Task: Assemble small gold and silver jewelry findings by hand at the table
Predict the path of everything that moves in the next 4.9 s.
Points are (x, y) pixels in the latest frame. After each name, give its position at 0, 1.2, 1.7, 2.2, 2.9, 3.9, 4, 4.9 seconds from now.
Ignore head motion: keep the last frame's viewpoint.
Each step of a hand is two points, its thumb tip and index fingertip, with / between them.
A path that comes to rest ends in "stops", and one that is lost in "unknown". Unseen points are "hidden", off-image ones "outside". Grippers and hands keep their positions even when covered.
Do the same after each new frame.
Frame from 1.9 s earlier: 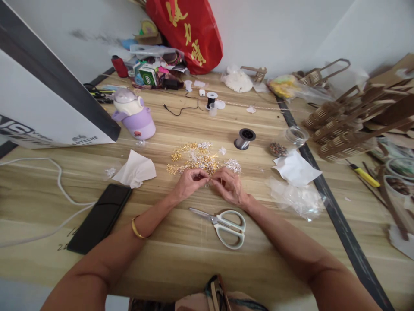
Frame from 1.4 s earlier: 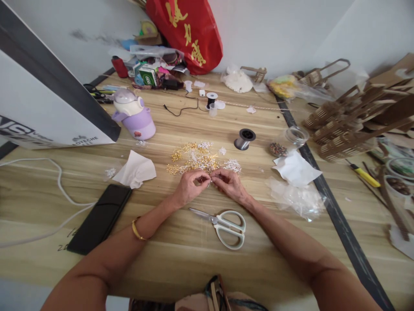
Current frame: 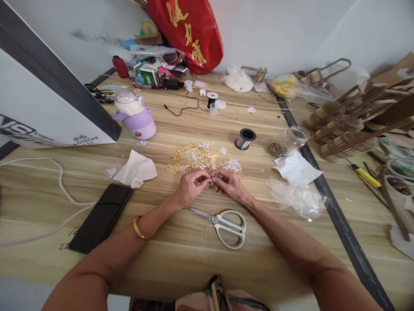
right hand: (212, 179)/(210, 178) (214, 181)/(213, 181) (218, 181)/(218, 182) (215, 179)/(213, 175) (214, 179)/(216, 179) stops

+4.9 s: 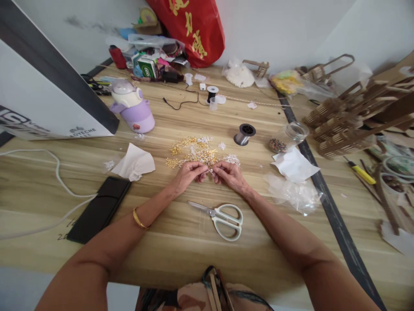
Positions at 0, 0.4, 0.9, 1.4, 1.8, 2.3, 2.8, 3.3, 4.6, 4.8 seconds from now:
left hand: (210, 169)/(207, 174) (210, 169)/(206, 174) (211, 169)/(207, 175) (212, 176)/(210, 176) (212, 177)/(209, 175) (212, 176)/(210, 175) (212, 177)/(211, 176) (212, 174)/(210, 178) (212, 180)/(210, 183) (212, 179)/(211, 182)

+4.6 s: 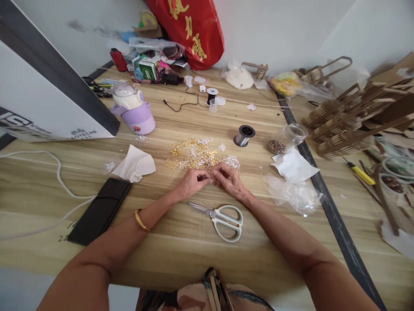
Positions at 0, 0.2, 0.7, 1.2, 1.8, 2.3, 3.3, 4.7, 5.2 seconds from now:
white-handled scissors: (220, 219) (220, 219) (220, 219) (220, 219) (220, 219) (227, 223) (227, 197) (223, 192) (233, 194)
small beaded jewelry piece on clear thread: (213, 179) (213, 180) (213, 180) (211, 176) (207, 172) (206, 172) (207, 174) stops
left hand: (212, 181)/(210, 184) (212, 180)/(211, 183) (213, 181)/(212, 183) (211, 177)/(210, 178) (208, 172)/(207, 172) (208, 173)/(207, 172) (207, 176)/(208, 174) (208, 179)/(208, 178) (208, 176)/(207, 174)
right hand: (213, 173)/(213, 176) (216, 169)/(216, 173) (218, 166)/(219, 170) (218, 163)/(219, 168) (227, 221)/(221, 207) (233, 236)/(225, 223) (222, 220)/(223, 193) (224, 201)/(221, 188) (234, 204)/(230, 192)

